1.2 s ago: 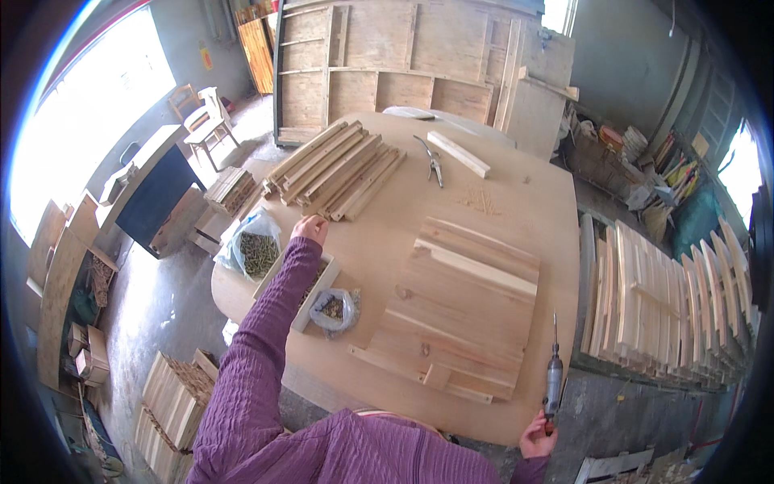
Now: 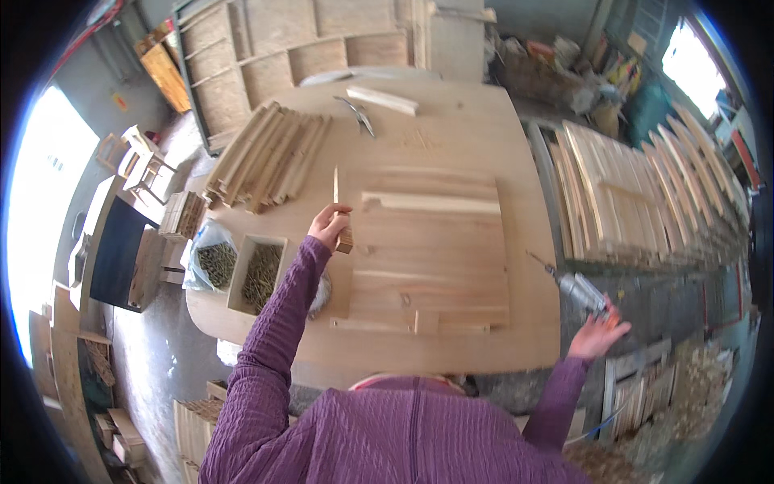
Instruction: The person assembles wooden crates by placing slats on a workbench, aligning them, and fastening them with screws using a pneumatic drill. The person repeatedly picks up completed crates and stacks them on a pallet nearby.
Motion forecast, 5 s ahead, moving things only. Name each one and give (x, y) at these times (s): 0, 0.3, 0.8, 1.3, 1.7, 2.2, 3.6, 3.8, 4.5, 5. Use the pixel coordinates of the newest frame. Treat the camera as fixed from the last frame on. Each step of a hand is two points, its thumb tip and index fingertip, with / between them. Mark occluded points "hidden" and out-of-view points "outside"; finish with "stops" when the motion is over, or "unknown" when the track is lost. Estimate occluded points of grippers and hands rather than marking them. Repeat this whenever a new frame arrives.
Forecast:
pneumatic drill with air hose: (583, 292) (598, 313) (581, 302) (582, 293) (590, 281) (587, 275) (594, 293) (598, 296) (595, 293) (587, 339)
wooden slat with drilled holes: (340, 208) (421, 235) (443, 240) (445, 242) (444, 242) (442, 242) (426, 258) stops
left hand: (348, 220)/(354, 208) (426, 270)/(423, 261) (445, 281)/(439, 274) (445, 281)/(442, 268) (445, 287)/(445, 266) (442, 287)/(442, 267) (258, 273)/(258, 269) (255, 266)/(255, 261) (338, 255)/(336, 250) (426, 284)/(429, 280)
right hand: (628, 327)/(614, 310) (651, 305)/(634, 301) (599, 274)/(596, 274) (591, 269)/(598, 265) (578, 268)/(585, 266) (572, 268)/(578, 262) (582, 284)/(584, 272) (586, 285)/(586, 275) (598, 289)/(590, 272) (624, 380)/(582, 307)

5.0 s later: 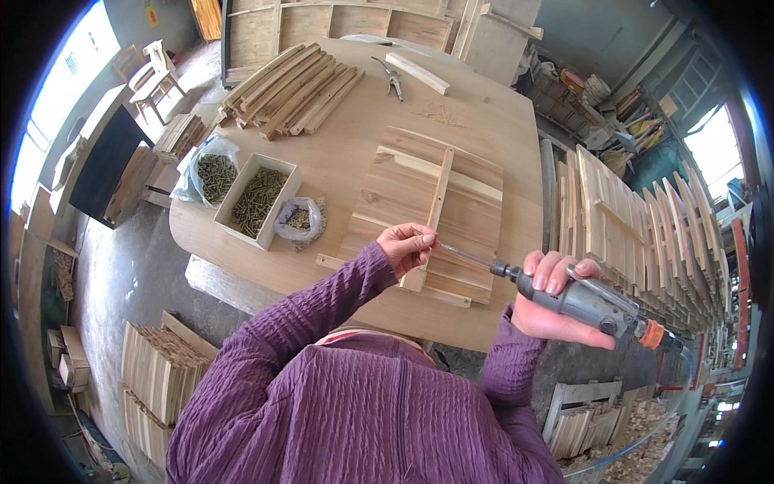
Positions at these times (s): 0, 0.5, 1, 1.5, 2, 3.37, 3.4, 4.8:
pneumatic drill with air hose: (583, 304) (564, 303) (551, 308) (551, 300) (561, 300) (549, 305) (541, 305) (498, 231)
small metal screw: (438, 244) (432, 242) (429, 238) (431, 234) (450, 223) (434, 246) (426, 249) (430, 256)
left hand: (427, 235)/(430, 232) (428, 232)/(432, 239) (423, 223)/(429, 237) (422, 222)/(430, 237) (371, 254)/(373, 225) (388, 239)/(389, 233) (395, 242)/(397, 237) (417, 265)/(427, 255)
right hand: (610, 354)/(584, 270) (586, 356)/(562, 269) (573, 365)/(554, 272) (575, 356)/(556, 266) (583, 358)/(573, 266) (572, 362)/(547, 268) (568, 362)/(542, 268) (511, 249)/(471, 208)

